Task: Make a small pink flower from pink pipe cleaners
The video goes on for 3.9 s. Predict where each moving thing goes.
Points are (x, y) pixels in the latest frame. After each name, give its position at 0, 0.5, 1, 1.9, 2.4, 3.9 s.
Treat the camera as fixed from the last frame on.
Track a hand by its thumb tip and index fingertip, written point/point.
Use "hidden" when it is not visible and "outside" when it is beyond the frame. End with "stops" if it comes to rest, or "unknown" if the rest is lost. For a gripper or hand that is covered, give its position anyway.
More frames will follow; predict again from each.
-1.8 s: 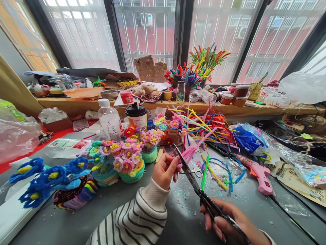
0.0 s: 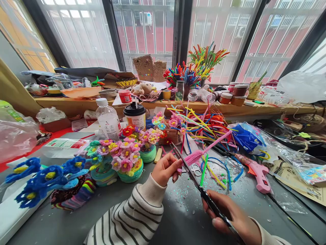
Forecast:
pink pipe cleaner bundle with long stem: (201, 153) (201, 151) (202, 154) (200, 154) (187, 156) (193, 149)
right hand: (213, 224)/(209, 215) (206, 222)/(206, 218) (213, 226)/(205, 218) (205, 221)/(204, 214) (196, 217)/(205, 215) (214, 222)/(202, 204)

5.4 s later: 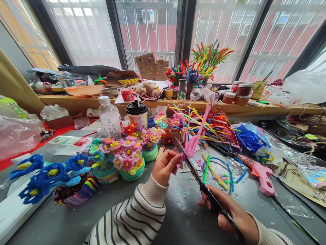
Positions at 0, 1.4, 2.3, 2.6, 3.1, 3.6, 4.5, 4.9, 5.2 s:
large black-handled scissors: (202, 186) (200, 187) (201, 189) (202, 190) (201, 189) (215, 179) (224, 178) stops
pink pipe cleaner bundle with long stem: (196, 140) (180, 166) (179, 169) (180, 171) (191, 180) stops
small pink pipe cleaner trimmings: hidden hidden hidden hidden (180, 166) (178, 158) (189, 165) (188, 167) (188, 169)
left hand: (181, 156)/(178, 160) (184, 158)/(179, 164) (185, 159)/(178, 166) (185, 160)/(179, 167) (184, 159)/(179, 165) (179, 155)/(177, 156) (188, 166)/(182, 164) (187, 165)/(184, 164) (188, 167)/(182, 162)
right hand: (222, 223)/(202, 201) (209, 212)/(204, 210) (214, 222)/(212, 214) (212, 223)/(210, 213) (206, 216)/(202, 208) (216, 194)/(211, 190) (187, 175)/(188, 160) (193, 168)/(191, 167) (195, 167)/(194, 165)

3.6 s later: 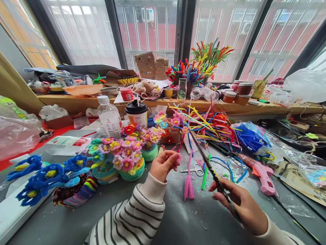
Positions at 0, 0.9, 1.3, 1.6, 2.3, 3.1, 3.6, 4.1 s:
large black-handled scissors: (216, 180) (225, 178) stops
pink pipe cleaner bundle with long stem: (189, 177) (189, 177) (189, 177) (189, 177) (189, 177) (190, 179) (191, 184) (183, 165)
short pink pipe cleaner: hidden hidden hidden hidden hidden hidden (270, 134) (200, 162)
small pink pipe cleaner trimmings: (178, 159) (189, 166) (188, 167) (189, 169) (189, 169) hidden hidden hidden
left hand: (179, 156)/(177, 156) (188, 166)/(182, 164) (187, 165)/(184, 164) (188, 167)/(182, 162) (190, 169)/(183, 164) (193, 187)/(197, 180) (187, 182)/(195, 182) (185, 162)/(184, 162)
right hand: (216, 194)/(212, 191) (187, 176)/(189, 161) (194, 168)/(191, 167) (195, 167)/(195, 165) (192, 171)/(189, 170) (267, 130)/(273, 133) (267, 135)/(267, 131) (204, 163)/(198, 160)

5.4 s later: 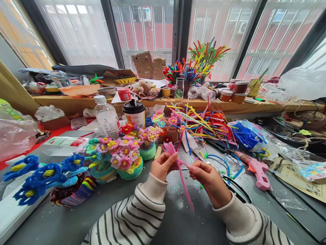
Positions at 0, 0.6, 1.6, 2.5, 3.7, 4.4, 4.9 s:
pink pipe cleaner bundle with long stem: (179, 167) (186, 181) (185, 178) (195, 166) (197, 169) (197, 169) (195, 188)
short pink pipe cleaner: (185, 164) hidden hidden (189, 162) (191, 164) (190, 164) (188, 184)
left hand: (178, 155)/(174, 159) (191, 167)/(185, 173) (186, 166)/(183, 172) (186, 162)/(188, 163) (186, 163)/(177, 159) (185, 162)/(176, 157) (187, 165)/(187, 165)
right hand: (190, 168)/(192, 173) (190, 172)/(188, 172) (188, 172)/(192, 178) (199, 161)/(200, 164) (200, 164)/(201, 169) (200, 163)/(202, 170) (195, 179)/(199, 185)

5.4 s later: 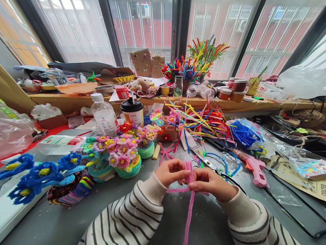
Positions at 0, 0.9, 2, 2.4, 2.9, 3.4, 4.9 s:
pink pipe cleaner bundle with long stem: (193, 193) (190, 169) (193, 185) (190, 185) (190, 188) (189, 181) (188, 178)
short pink pipe cleaner: (186, 190) (185, 164) (189, 182) (188, 177) (190, 180) (185, 170) (185, 169)
left hand: (191, 173)/(186, 172) (185, 162)/(179, 163) (189, 169)/(187, 169) (194, 180)/(188, 175) (196, 180)/(190, 180) (192, 169)/(184, 172) (190, 164)/(185, 167)
right hand: (192, 185)/(196, 190) (193, 164)/(196, 171) (192, 177)/(198, 182) (191, 174)/(196, 182) (192, 169)/(194, 172) (194, 164)/(196, 168) (188, 171)/(190, 173)

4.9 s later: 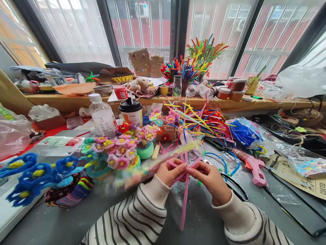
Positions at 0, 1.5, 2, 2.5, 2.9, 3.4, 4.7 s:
pink pipe cleaner bundle with long stem: (187, 178) hidden hidden hidden (180, 192) stops
clear bag of pastel pipe cleaners: hidden (185, 165) (199, 165) (202, 160) (188, 135) (187, 132) (165, 121)
right hand: (188, 171)/(189, 174) (222, 146)/(221, 139) (240, 140)/(241, 136) (229, 140)/(256, 126) (214, 149)/(204, 146) (194, 163)/(194, 158) (189, 211)/(174, 160)

